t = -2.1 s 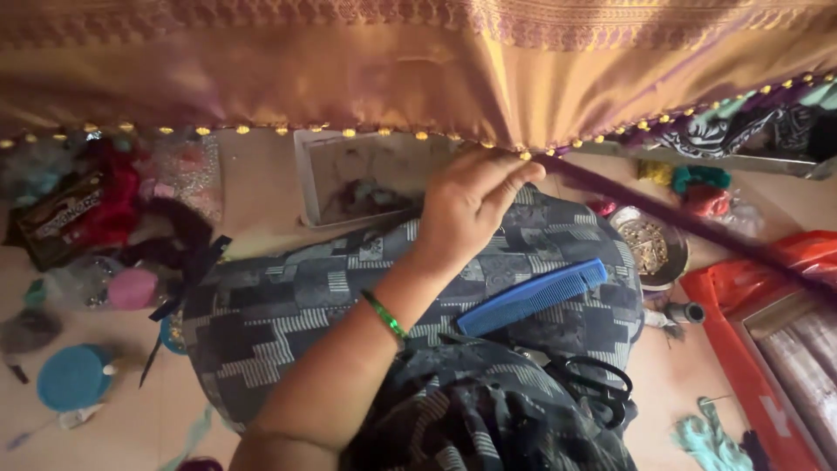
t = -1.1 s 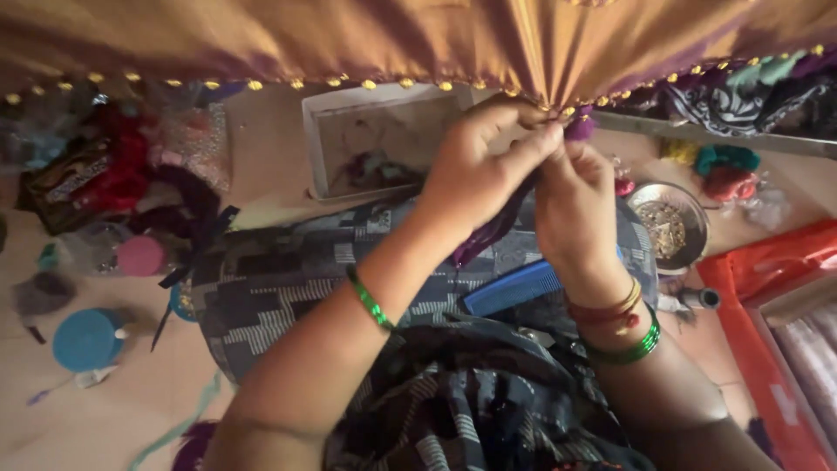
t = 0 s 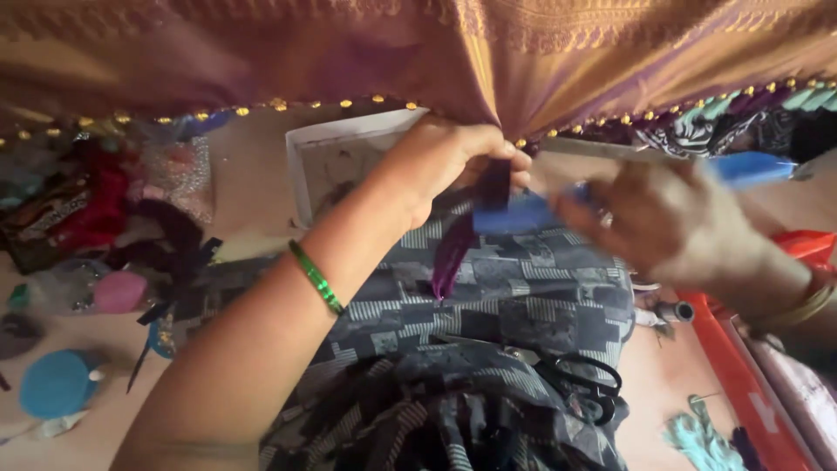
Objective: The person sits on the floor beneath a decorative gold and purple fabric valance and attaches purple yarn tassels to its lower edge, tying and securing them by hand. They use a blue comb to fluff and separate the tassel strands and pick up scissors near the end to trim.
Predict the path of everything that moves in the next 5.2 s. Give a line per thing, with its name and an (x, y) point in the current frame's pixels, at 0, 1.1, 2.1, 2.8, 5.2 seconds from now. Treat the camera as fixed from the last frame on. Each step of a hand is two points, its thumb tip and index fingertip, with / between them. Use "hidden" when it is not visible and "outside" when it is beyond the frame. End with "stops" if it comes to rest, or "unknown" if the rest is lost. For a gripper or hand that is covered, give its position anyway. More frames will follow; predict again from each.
blue comb: (630, 194) (644, 149) (500, 302) stops
purple yarn bundle: (464, 232) (469, 234) (470, 195) (492, 219) (459, 265)
gold and purple fabric: (432, 55) (461, 60) (447, 59) (442, 57) (395, 57)
left hand: (503, 138)/(519, 158) (500, 143)/(512, 160) (484, 191)/(472, 163) (507, 179)/(499, 172) (512, 159)/(521, 156)
right hand: (601, 201)/(564, 203) (568, 166)/(565, 161) (521, 147)/(505, 156) (531, 146)/(516, 148) unknown

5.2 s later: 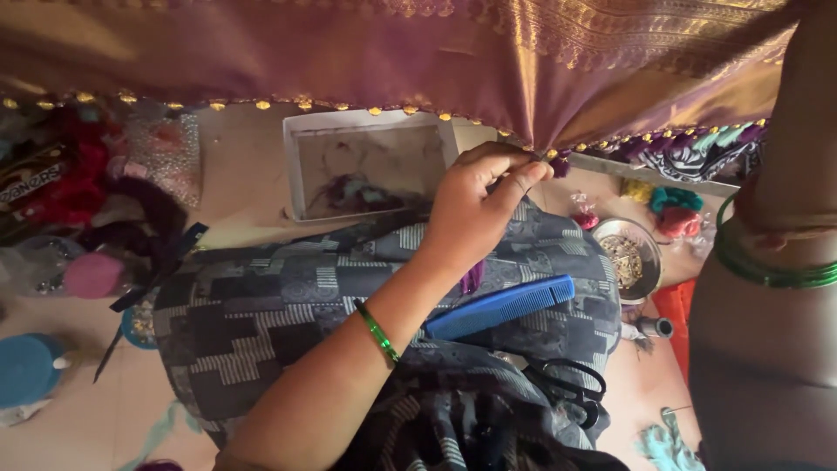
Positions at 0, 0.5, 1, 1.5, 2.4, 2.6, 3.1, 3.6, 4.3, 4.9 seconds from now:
purple yarn bundle: (473, 268) (478, 268) (481, 266) (497, 247) (496, 256) (489, 264) (500, 247) (488, 247) (475, 195) (496, 191)
thin gold thread: hidden hidden hidden hidden hidden (500, 251) (494, 297) (542, 173) (497, 142) (538, 176)
gold and purple fabric: (432, 58) (445, 58) (452, 56) (469, 57) (461, 64) (449, 60) (453, 51) (447, 47) (445, 41) (460, 50)
left hand: (537, 169)/(543, 167) (534, 169)/(541, 167) (540, 173)/(544, 170) (523, 167)/(536, 165) (537, 173)/(550, 174) (542, 175)/(553, 176) (540, 177)/(553, 179) (536, 185)/(538, 190) (505, 155)/(505, 143) (518, 180)/(523, 169)

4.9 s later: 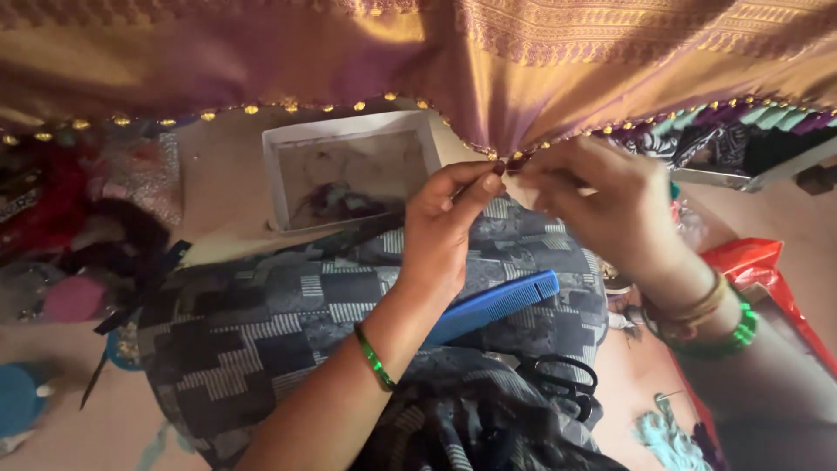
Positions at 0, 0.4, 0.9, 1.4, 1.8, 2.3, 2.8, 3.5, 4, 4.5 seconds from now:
purple yarn bundle: (471, 192) (453, 196) (456, 173) (458, 186) (450, 193) (451, 186) (477, 196) (480, 188) (475, 198) (471, 195)
thin gold thread: (510, 175) (497, 168) (480, 150) (508, 191) (478, 165) (496, 180) (499, 183) (487, 164) (511, 181) (506, 178)
gold and purple fabric: (425, 55) (432, 57) (420, 55) (429, 49) (453, 34) (446, 41) (455, 54) stops
left hand: (491, 181)/(497, 169) (488, 178)/(485, 166) (475, 166)/(473, 159) (484, 182)/(487, 168) (485, 177)/(475, 170) (484, 172)/(483, 165) (500, 190)/(486, 185) (477, 166)/(466, 160) (512, 191)/(503, 185) (506, 197)/(504, 187)
right hand: (538, 173)/(533, 160) (533, 179)/(504, 174) (490, 130)/(482, 117) (546, 200)/(529, 198) (490, 152)/(470, 143) (496, 154)/(507, 147) (514, 166)/(508, 159) (515, 172)/(513, 166) (520, 174)/(523, 163) (534, 177)/(538, 157)

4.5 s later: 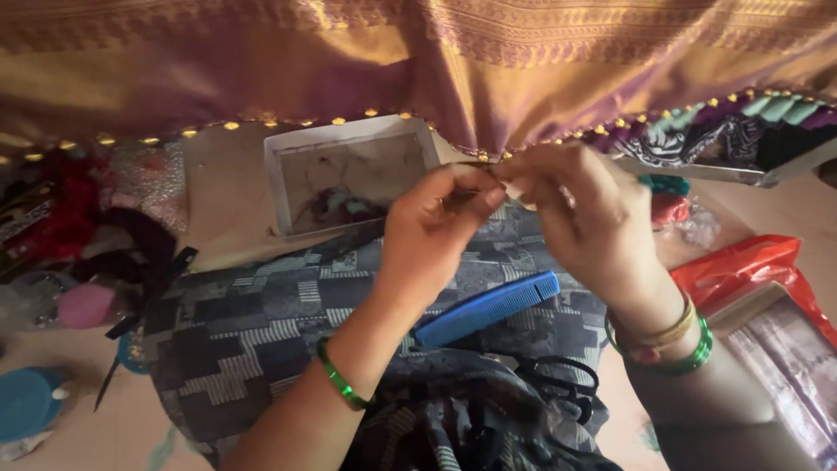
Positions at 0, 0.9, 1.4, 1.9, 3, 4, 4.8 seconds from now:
purple yarn bundle: (463, 199) (490, 181) (497, 183) (477, 194) (477, 194) (452, 194) (456, 210)
thin gold thread: (497, 181) (505, 184) (511, 187) (503, 169) (479, 167) (492, 173) (511, 191)
left hand: (498, 199)/(497, 189) (497, 206)/(497, 199) (495, 209)/(510, 178) (458, 191)/(470, 169) (463, 171)/(453, 170) (492, 186)/(488, 180) (512, 214)/(505, 204)
right hand: (524, 179)/(525, 159) (535, 154)/(533, 153) (513, 195)/(507, 184) (525, 185)/(526, 172) (528, 184)/(503, 166) (513, 182)/(534, 149) (533, 205)/(531, 192)

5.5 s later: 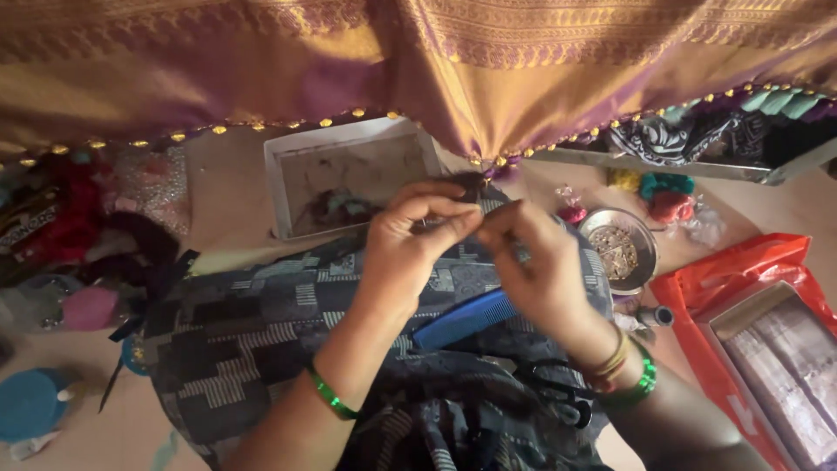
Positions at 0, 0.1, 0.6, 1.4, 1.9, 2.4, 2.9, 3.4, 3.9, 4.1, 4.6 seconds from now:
black-handled scissors: (547, 383) (547, 383) (537, 372) (605, 286) (603, 265) (585, 204) (584, 220) (525, 374) stops
purple yarn bundle: (463, 186) (468, 188) (444, 174) (435, 174) (408, 164) (435, 169) (425, 208) (370, 310) (367, 210) (419, 213) (503, 245)
thin gold thread: (480, 196) (485, 198) (457, 171) (443, 172) hidden hidden hidden hidden hidden hidden hidden
left hand: (468, 219)/(466, 211) (477, 224)/(477, 219) (457, 197)/(454, 194) (428, 183)/(423, 192) (432, 157)/(413, 134) (447, 172)/(459, 164) (429, 186)/(438, 189) (376, 354)/(391, 357) (335, 236)/(331, 215) (448, 240)/(437, 208) (408, 267)/(417, 268)
right hand: (495, 236)/(493, 230) (485, 250)/(483, 246) (567, 417)/(536, 382) (661, 356)/(626, 318) (640, 315)/(633, 288) (618, 265)/(628, 216) (615, 257)/(617, 237) (458, 270)/(450, 261) (461, 183)/(449, 168) (495, 192)/(495, 175) (695, 199)/(602, 194)

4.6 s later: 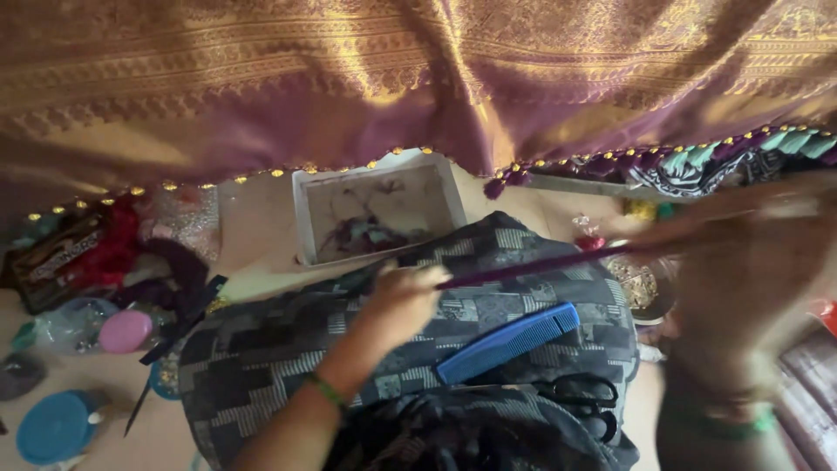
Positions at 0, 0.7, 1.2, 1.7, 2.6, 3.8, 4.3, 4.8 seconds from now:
purple yarn bundle: (536, 267) (549, 221) (565, 236) (520, 243) (544, 234) (525, 217) (622, 164) (630, 252)
gold and purple fabric: (425, 81) (413, 89) (412, 99) (408, 100) (391, 100) (426, 108) (415, 108) (425, 100)
left hand: (435, 286)/(443, 287) (361, 165)/(362, 183) (519, 194)/(498, 209) (491, 170)/(508, 181) (500, 214)/(494, 210) (510, 188)/(533, 205) (493, 189)/(519, 193) (504, 206)/(510, 205)
right hand: (738, 228)/(640, 221) (638, 164)/(627, 167) (643, 186)/(635, 190) (528, 222)/(520, 220) (546, 213)/(540, 201) (570, 191)/(586, 176) (730, 197)/(741, 173) unknown

